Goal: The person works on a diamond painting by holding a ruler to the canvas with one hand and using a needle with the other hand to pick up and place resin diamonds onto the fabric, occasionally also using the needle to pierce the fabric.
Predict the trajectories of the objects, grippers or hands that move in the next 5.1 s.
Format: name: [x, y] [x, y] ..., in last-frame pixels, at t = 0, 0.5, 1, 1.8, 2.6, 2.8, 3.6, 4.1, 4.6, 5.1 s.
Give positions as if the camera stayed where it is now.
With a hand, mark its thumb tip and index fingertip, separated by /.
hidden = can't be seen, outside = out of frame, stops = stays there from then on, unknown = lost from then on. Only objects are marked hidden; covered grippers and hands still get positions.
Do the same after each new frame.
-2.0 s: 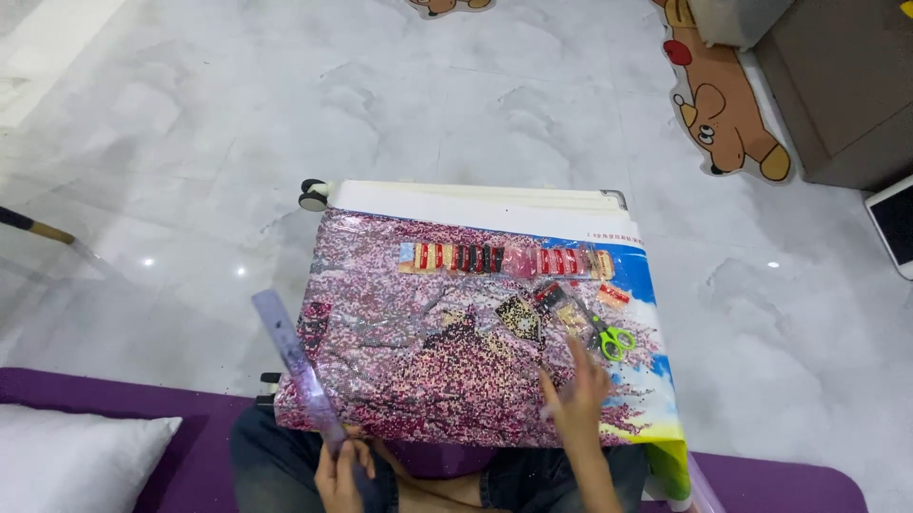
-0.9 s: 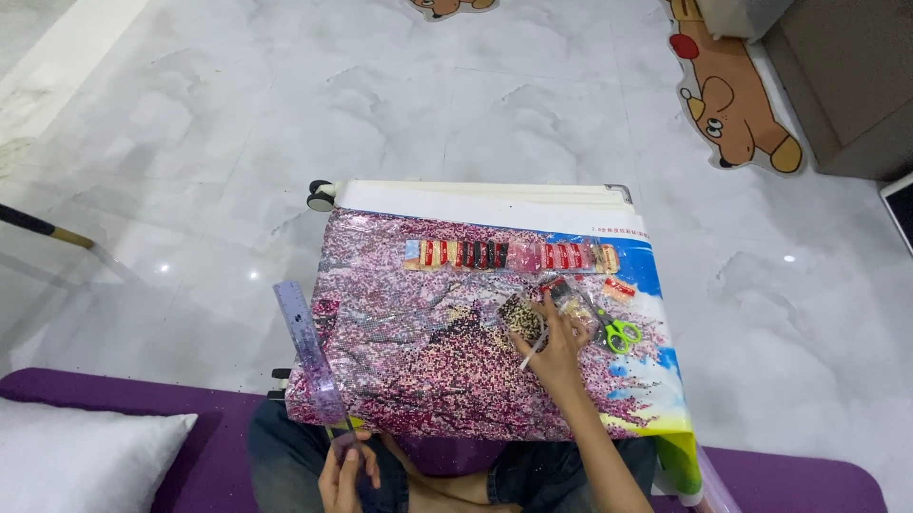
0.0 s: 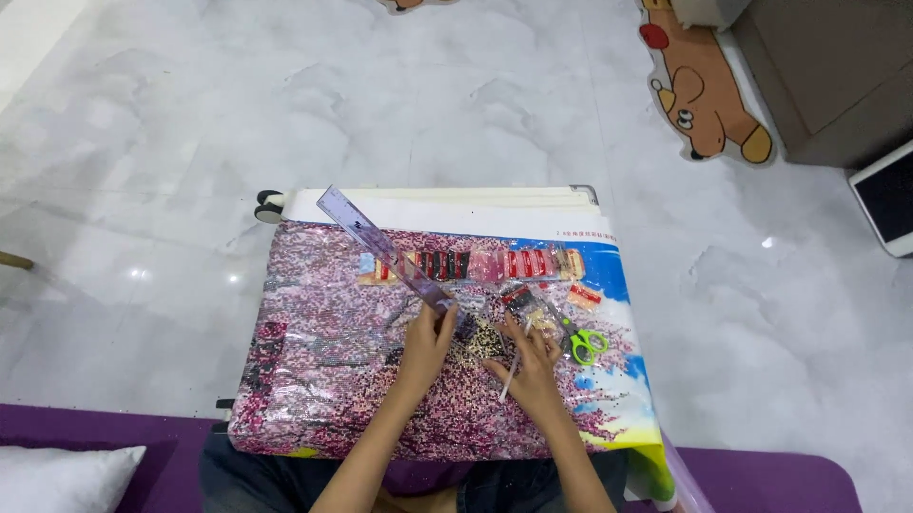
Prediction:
translucent purple ruler: [397, 262] [416, 272] [404, 267] [348, 267] [338, 276] [329, 277] [325, 273] [339, 269] [347, 261] [351, 256]
thin white needle pen: [514, 365] [512, 365] [511, 369] [532, 320] [512, 312] [520, 318] [498, 323] [465, 302] [456, 304] [457, 305]
left hand: [455, 308]/[453, 311] [471, 318]/[469, 313] [462, 311]/[462, 307] [416, 309]/[416, 303] [410, 307]/[411, 300] [407, 305]/[408, 298] stops
right hand: [482, 366]/[507, 314] [481, 361]/[504, 314] [482, 362]/[503, 315] [503, 303]/[490, 323] [483, 301]/[488, 334] [493, 303]/[490, 335] [463, 307]/[460, 325] [441, 289]/[443, 319] [430, 292]/[436, 322] [430, 293]/[433, 320]

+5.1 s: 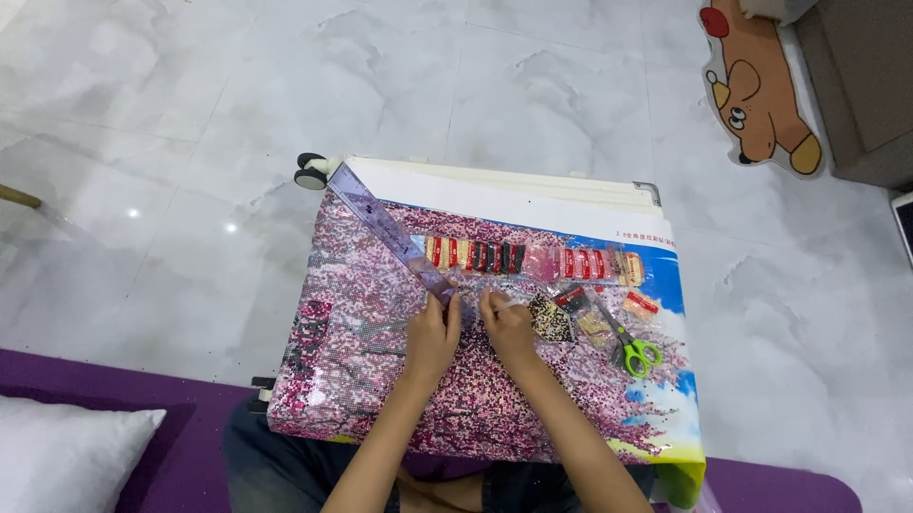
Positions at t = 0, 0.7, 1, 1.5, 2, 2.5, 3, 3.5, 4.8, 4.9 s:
translucent purple ruler: [401, 242] [384, 256] [384, 255] [381, 256] [382, 254] [385, 253] [387, 249] [397, 249] [484, 265] [484, 264]
thin white needle pen: [509, 305] [599, 317] [602, 316] [593, 320] [566, 306] [516, 299] [514, 301] [499, 301] [589, 325] [589, 325]
left hand: [456, 295]/[457, 296] [453, 297]/[455, 290] [452, 297]/[454, 289] [452, 297]/[454, 289] [449, 295]/[451, 294] [448, 297]/[451, 294] [448, 296]/[450, 293] [453, 296]/[453, 298] [469, 341]/[462, 331] [469, 341]/[462, 330]
right hand: [482, 290]/[482, 318] [581, 293]/[560, 316] [586, 296]/[561, 317] [579, 302]/[559, 328] [545, 285]/[521, 311] [497, 282]/[486, 310] [494, 284]/[486, 312] [482, 289]/[476, 314] [568, 306]/[556, 329] [567, 307]/[556, 328]

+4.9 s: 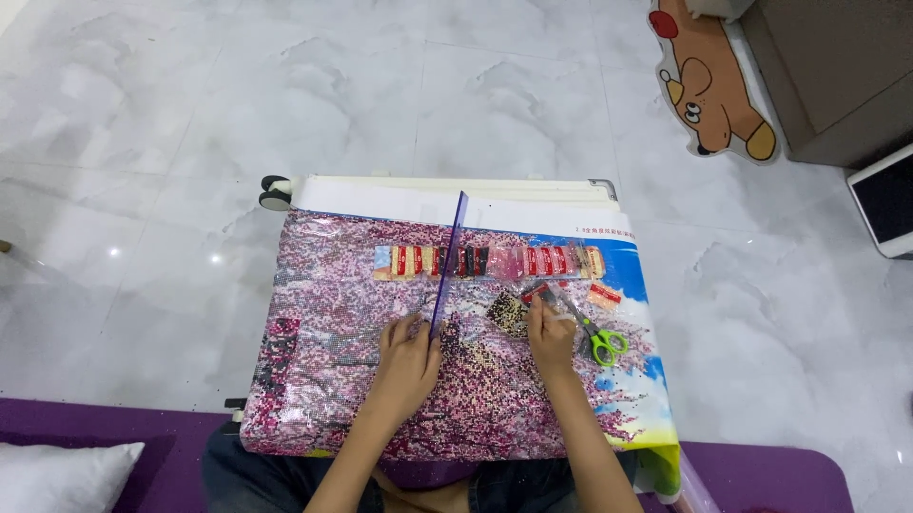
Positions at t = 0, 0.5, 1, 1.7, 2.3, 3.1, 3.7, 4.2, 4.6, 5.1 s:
translucent purple ruler: [448, 265] [452, 264] [349, 256] [358, 249] [361, 249] [459, 258] [463, 260] stops
thin white needle pen: [556, 316] [552, 318] [528, 295] [479, 301] [479, 304] [563, 351] [563, 309] stops
left hand: [438, 341]/[432, 331] [439, 340]/[437, 331] [416, 305]/[414, 302] [420, 298]/[414, 298] [421, 300]/[415, 298] [450, 327]/[426, 303] [451, 332]/[424, 301] [455, 335]/[426, 300] [452, 333]/[423, 300] [453, 324]/[422, 301]
right hand: [534, 301]/[525, 322] [527, 303]/[523, 327] [499, 281]/[480, 308] [452, 292]/[451, 317] [452, 293]/[450, 317] [572, 328]/[533, 345] [548, 289]/[528, 313] [536, 296]/[522, 321] [537, 295]/[523, 319] [552, 293]/[529, 319]

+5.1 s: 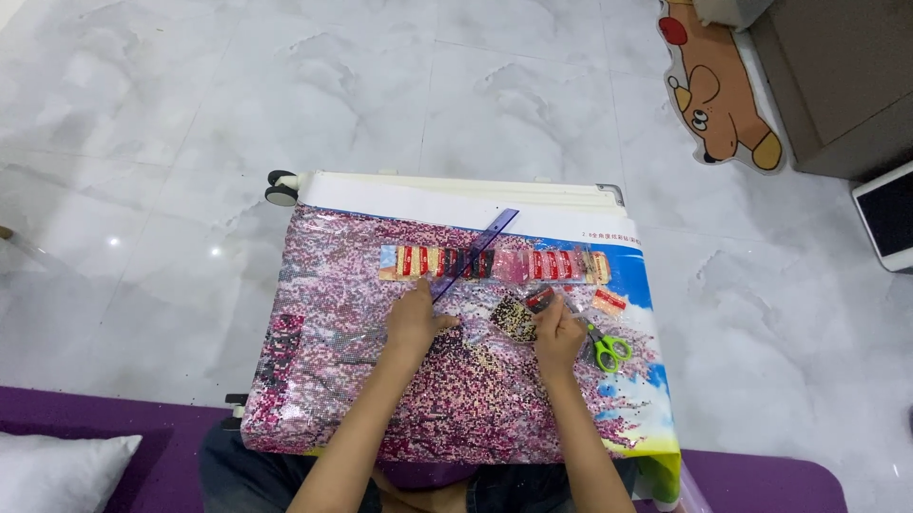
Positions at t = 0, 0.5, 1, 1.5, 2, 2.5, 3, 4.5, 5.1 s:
translucent purple ruler: [472, 256] [470, 257] [380, 218] [370, 242] [371, 239] [365, 243] [370, 243] [380, 247] [368, 243]
thin white needle pen: [565, 316] [556, 322] [534, 299] [487, 306] [484, 305] [485, 305] [475, 301] [567, 315] [564, 317]
left hand: [456, 325]/[426, 301] [456, 327]/[426, 301] [429, 289]/[441, 293] [423, 294]/[425, 302] stops
right hand: [558, 297]/[533, 322] [588, 296]/[557, 318] [507, 287]/[491, 312] [463, 293]/[460, 321] [459, 294]/[457, 319] [461, 294]/[456, 317] [452, 292]/[452, 314] [549, 294]/[536, 324] [547, 294]/[530, 321]

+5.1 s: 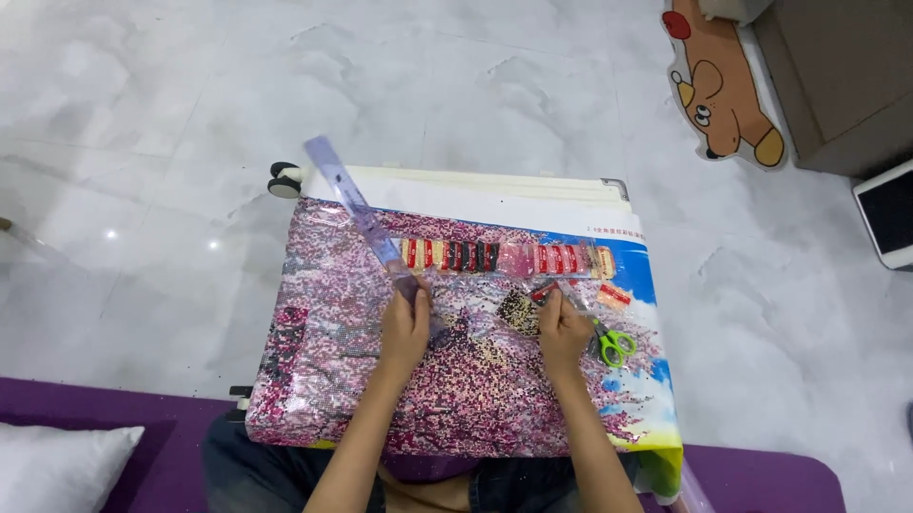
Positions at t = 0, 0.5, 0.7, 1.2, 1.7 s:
thin white needle pen: [571, 313] [563, 314] [559, 312] [548, 313] [493, 297]
right hand: [554, 290]/[537, 317] [542, 293]/[536, 327] [536, 294]/[534, 323] [522, 291]/[513, 314] [467, 286]/[465, 314]

